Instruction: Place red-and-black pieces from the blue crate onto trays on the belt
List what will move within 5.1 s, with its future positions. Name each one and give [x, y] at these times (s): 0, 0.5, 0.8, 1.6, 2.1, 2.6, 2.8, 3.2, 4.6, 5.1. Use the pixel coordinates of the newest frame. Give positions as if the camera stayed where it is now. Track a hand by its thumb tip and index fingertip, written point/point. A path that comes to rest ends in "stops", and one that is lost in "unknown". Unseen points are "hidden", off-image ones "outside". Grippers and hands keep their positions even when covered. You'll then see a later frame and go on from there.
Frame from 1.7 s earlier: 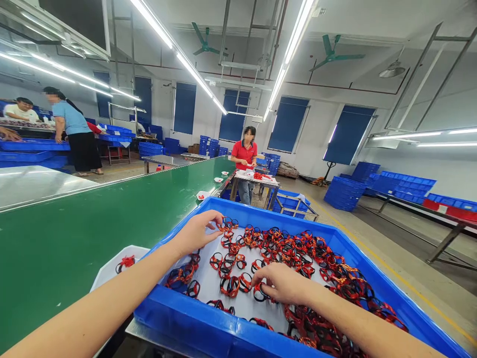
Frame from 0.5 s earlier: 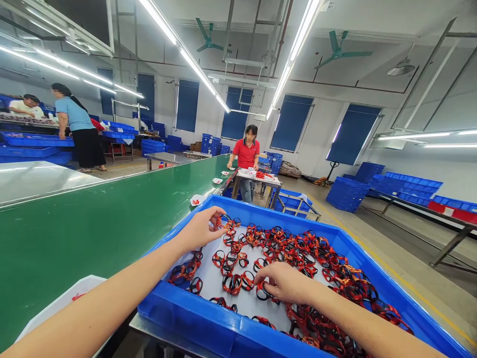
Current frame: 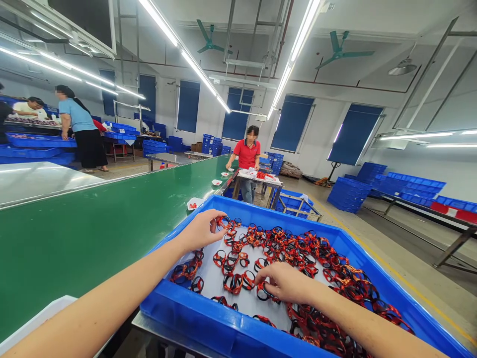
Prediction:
red-and-black looped piece: [221, 223] [218, 224] [213, 222] [171, 222] [166, 235] [166, 235] [166, 235] hidden hidden hidden
red-and-black looped piece: hidden hidden hidden [202, 242] [202, 242] [218, 232] [225, 228] [224, 227] [221, 221] [218, 219]
left hand: [225, 230]/[228, 218] [225, 229]/[226, 218] [217, 227]/[221, 219] [174, 220]/[170, 222] [190, 210]/[194, 207] unknown

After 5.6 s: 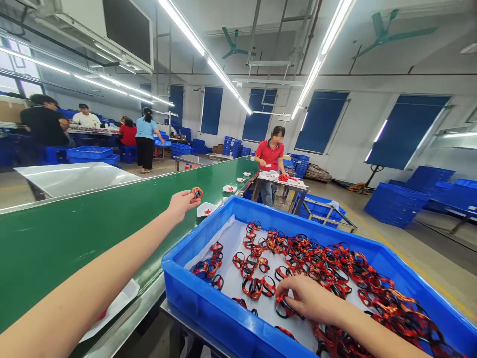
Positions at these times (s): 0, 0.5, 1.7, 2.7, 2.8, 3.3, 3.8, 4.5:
red-and-black looped piece: [197, 193] [198, 219] [198, 219] hidden hidden hidden hidden hidden
red-and-black looped piece: [216, 248] [216, 248] [248, 218] [240, 215] [240, 215] [234, 203] [195, 205] [191, 231]
left hand: [198, 191]/[199, 192] [202, 202]/[201, 202] [243, 217]/[244, 220] [240, 219]/[240, 217] [239, 217]/[238, 217] [231, 205]/[231, 204] [195, 199]/[195, 200] [234, 252]/[233, 247]

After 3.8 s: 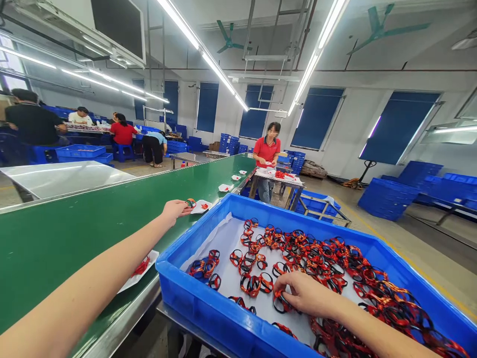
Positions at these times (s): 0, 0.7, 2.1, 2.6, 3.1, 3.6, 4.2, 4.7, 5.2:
red-and-black looped piece: [190, 204] [182, 232] [182, 232] [182, 232] [182, 232] [182, 232] hidden hidden hidden
red-and-black looped piece: [213, 257] [213, 257] [249, 222] [238, 210] [229, 206] [234, 205] [242, 208] [188, 219] [170, 242]
left hand: [190, 197]/[190, 199] [231, 250]/[230, 245] [249, 233]/[254, 215] [235, 203]/[239, 207] [226, 198]/[230, 207] [229, 197]/[232, 205] [235, 206]/[231, 205] [195, 210]/[186, 207] [216, 273]/[218, 265]

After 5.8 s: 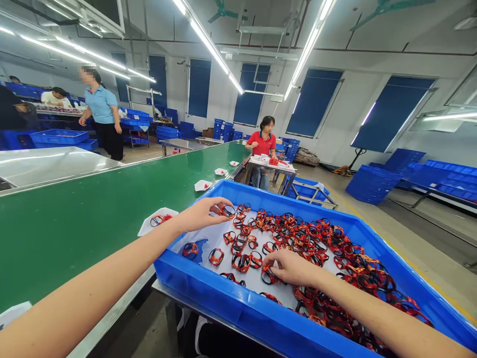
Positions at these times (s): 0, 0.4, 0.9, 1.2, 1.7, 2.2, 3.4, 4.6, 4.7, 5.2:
red-and-black looped piece: [228, 211] [228, 211] [224, 208] [222, 206] [221, 210] [221, 213] [250, 235] outside outside outside
left hand: [228, 219]/[234, 207] [230, 220]/[233, 208] [228, 214]/[229, 206] [228, 213]/[227, 206] [227, 214]/[227, 210] [229, 214]/[230, 215] [246, 234]/[263, 216] outside outside outside
right hand: [275, 270]/[263, 271] [275, 270]/[263, 270] [276, 270]/[263, 270] [276, 270]/[263, 270] [276, 270]/[264, 270] [276, 270]/[263, 270] [270, 241]/[261, 246] outside outside outside

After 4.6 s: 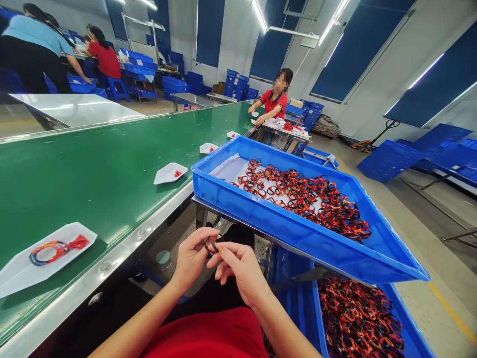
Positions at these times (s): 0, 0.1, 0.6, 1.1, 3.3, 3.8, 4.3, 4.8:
red-and-black looped piece: [211, 246] [212, 247] [294, 313] hidden hidden hidden hidden hidden
bunch of red-and-black pieces: hidden hidden hidden hidden [133, 262] [110, 290] [91, 321] outside
red-and-black looped piece: hidden hidden hidden hidden hidden [97, 271] [78, 270] [7, 311]
left hand: [214, 242]/[219, 235] [215, 243]/[220, 236] [243, 280]/[245, 279] [238, 278]/[240, 278] [134, 254]/[136, 248] [112, 267]/[125, 258] [82, 297]/[110, 278] [33, 341]/[79, 306]
right hand: [218, 247]/[207, 250] [217, 249]/[208, 252] [293, 311]/[291, 315] [318, 283]/[303, 267] [124, 263]/[113, 253] [120, 257]/[105, 256] [106, 255]/[107, 252] [85, 270]/[55, 248]

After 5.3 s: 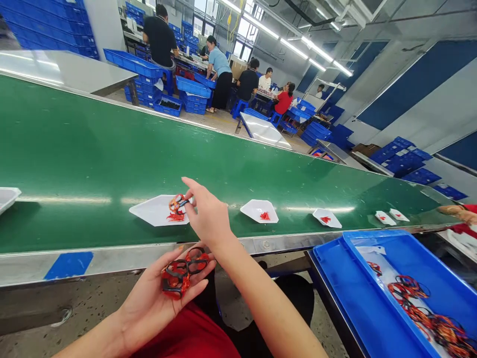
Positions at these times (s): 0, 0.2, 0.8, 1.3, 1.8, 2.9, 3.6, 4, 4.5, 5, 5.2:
bunch of red-and-black pieces: [183, 272] [182, 272] [198, 284] [200, 281] [203, 275] [221, 286] [222, 282] [222, 282] [219, 280] [219, 275] [219, 271]
red-and-black looped piece: [177, 204] [148, 206] [148, 206] [148, 206] [148, 206] hidden hidden hidden hidden hidden hidden
red-and-black looped piece: hidden hidden [231, 263] [239, 260] [130, 211] stops
red-and-black looped piece: hidden hidden hidden hidden hidden [265, 261] [292, 226] [290, 235] [280, 234] [254, 219] [224, 215]
left hand: [186, 254]/[198, 245] [184, 250]/[198, 243] [207, 260]/[218, 254] [211, 260]/[222, 252] [209, 251]/[223, 252] [230, 264]/[240, 264] [229, 261]/[239, 262] [230, 263]/[237, 263] [227, 262]/[236, 263] [224, 254]/[235, 257] [220, 249]/[233, 253]
right hand: [193, 203]/[183, 180] [201, 220]/[190, 205] [240, 252]/[236, 264] [244, 252]/[238, 259] [235, 223]/[227, 222] [260, 260]/[255, 262] [286, 225]/[285, 226] [284, 235]/[279, 232] [272, 236]/[270, 232] [260, 220]/[253, 218] [254, 239]/[248, 230]

